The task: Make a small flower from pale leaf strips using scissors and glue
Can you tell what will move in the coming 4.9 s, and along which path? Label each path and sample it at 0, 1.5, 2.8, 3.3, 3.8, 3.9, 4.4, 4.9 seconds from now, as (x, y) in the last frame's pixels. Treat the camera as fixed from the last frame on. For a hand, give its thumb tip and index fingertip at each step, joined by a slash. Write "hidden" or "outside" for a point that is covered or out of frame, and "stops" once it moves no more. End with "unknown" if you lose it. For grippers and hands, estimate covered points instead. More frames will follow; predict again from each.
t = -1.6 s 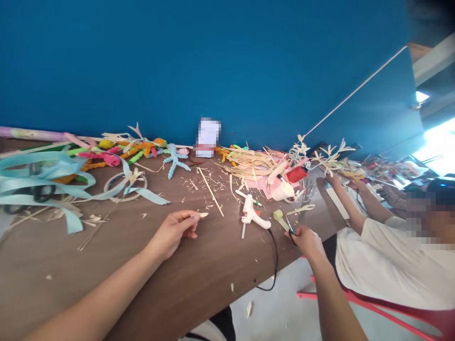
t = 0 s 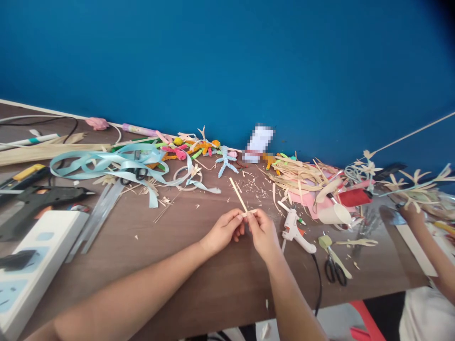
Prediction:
black-handled scissors: (333, 263) (333, 263) (333, 263) (333, 263) (333, 263) (333, 263) (335, 262) (255, 239)
long straight pale leaf strip: (240, 197) (260, 201) (280, 185) (259, 187) stops
left hand: (245, 214)/(245, 223) (249, 219)/(247, 227) (242, 212)/(240, 215) (243, 212)/(241, 212) (244, 217)/(241, 218) (243, 215)/(241, 214) (244, 214)/(241, 210) (239, 207)/(239, 213)
right hand: (248, 213)/(246, 220) (278, 211)/(271, 221) (281, 196)/(276, 206) (248, 208)/(247, 209) (255, 234)/(252, 228) (303, 242)/(299, 238) (339, 273)/(338, 273) (251, 249)/(254, 248)

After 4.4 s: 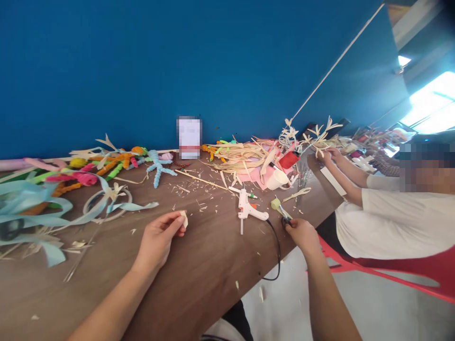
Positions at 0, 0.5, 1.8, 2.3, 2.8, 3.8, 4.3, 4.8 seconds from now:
black-handled scissors: (285, 218) (206, 236) (203, 238) (205, 237) (203, 236) (201, 215) (211, 234) (209, 239)
left hand: (186, 218)/(185, 214) (178, 212)/(181, 218) (177, 211)/(179, 221) (178, 212)/(181, 218) (179, 212)/(181, 220) (181, 219)/(189, 215) (185, 220)/(182, 224) (187, 223)/(183, 227)
right hand: (288, 226)/(289, 226) (202, 248)/(208, 245) (198, 246)/(209, 244) (202, 244)/(210, 243) (199, 247)/(210, 243) (192, 220)/(201, 216) (206, 240)/(211, 235) (209, 247)/(217, 241)

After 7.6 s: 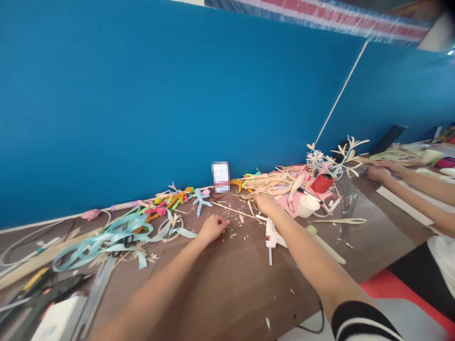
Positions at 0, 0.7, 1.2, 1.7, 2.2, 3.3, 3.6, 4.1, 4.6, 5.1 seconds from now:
thin pale leaf sliver: hidden (215, 222) (209, 224) (213, 229) stops
left hand: (228, 220)/(225, 231) (212, 218)/(217, 227) (204, 227)/(202, 231) (211, 230)/(212, 234) (213, 232)/(217, 234) (212, 233)/(216, 236) (213, 236)/(217, 235) (211, 229)/(213, 235) (212, 229)/(216, 236) (215, 232)/(215, 236)
right hand: (252, 200)/(252, 196) (220, 222)/(219, 222) (233, 215)/(230, 215) (218, 229)/(215, 227) (217, 230)/(212, 234) (218, 229)/(218, 234) (218, 229)/(221, 238) (214, 230)/(210, 225) (215, 227)/(220, 231) (215, 226)/(221, 231)

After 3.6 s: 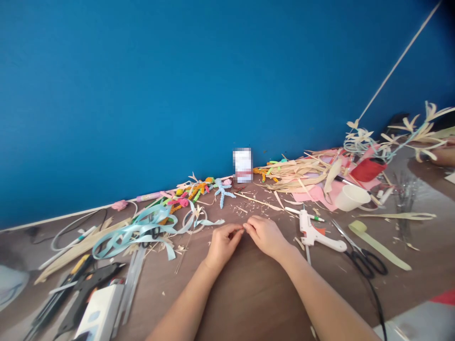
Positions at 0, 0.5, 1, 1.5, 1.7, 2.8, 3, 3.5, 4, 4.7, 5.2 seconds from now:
left hand: (242, 230)/(245, 229) (240, 224)/(241, 229) (241, 224)/(245, 231) (244, 227)/(244, 231) (242, 225)/(243, 231) (240, 225)/(243, 235) (243, 233)/(245, 237) (238, 226)/(241, 220) (246, 232)/(245, 233) (245, 230)/(244, 232) (246, 231)/(246, 226)
right hand: (246, 224)/(250, 233) (244, 225)/(237, 219) (244, 221)/(250, 226) (244, 220)/(250, 226) (251, 212)/(255, 220) (249, 222)/(248, 228) (252, 219)/(251, 225) (247, 228)/(245, 233) (246, 227)/(243, 230) (245, 227)/(242, 227) (246, 229)/(245, 236)

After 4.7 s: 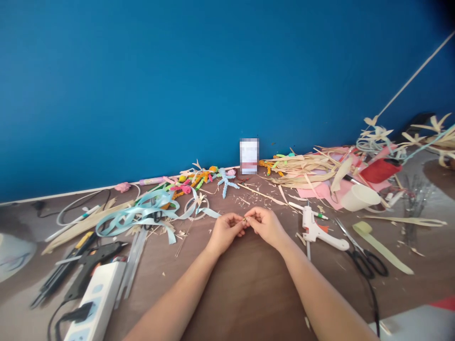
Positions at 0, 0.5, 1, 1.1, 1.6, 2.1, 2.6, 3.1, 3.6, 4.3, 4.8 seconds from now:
left hand: (248, 221)/(245, 223) (248, 223)/(248, 217) (245, 216)/(243, 218) (244, 217)/(243, 219) (243, 217)/(242, 217) (242, 217)/(240, 211) (243, 219)/(245, 212) (242, 220)/(248, 217) (245, 220)/(247, 220) (242, 218)/(244, 214) (242, 219)/(242, 209)
right hand: (247, 218)/(245, 218) (248, 221)/(247, 227) (244, 220)/(247, 218) (244, 220)/(245, 222) (247, 220)/(247, 223) (247, 219)/(245, 221) (245, 218)/(247, 221) (246, 216)/(252, 223) (247, 212)/(255, 220) (252, 211)/(254, 214) (243, 222)/(242, 221)

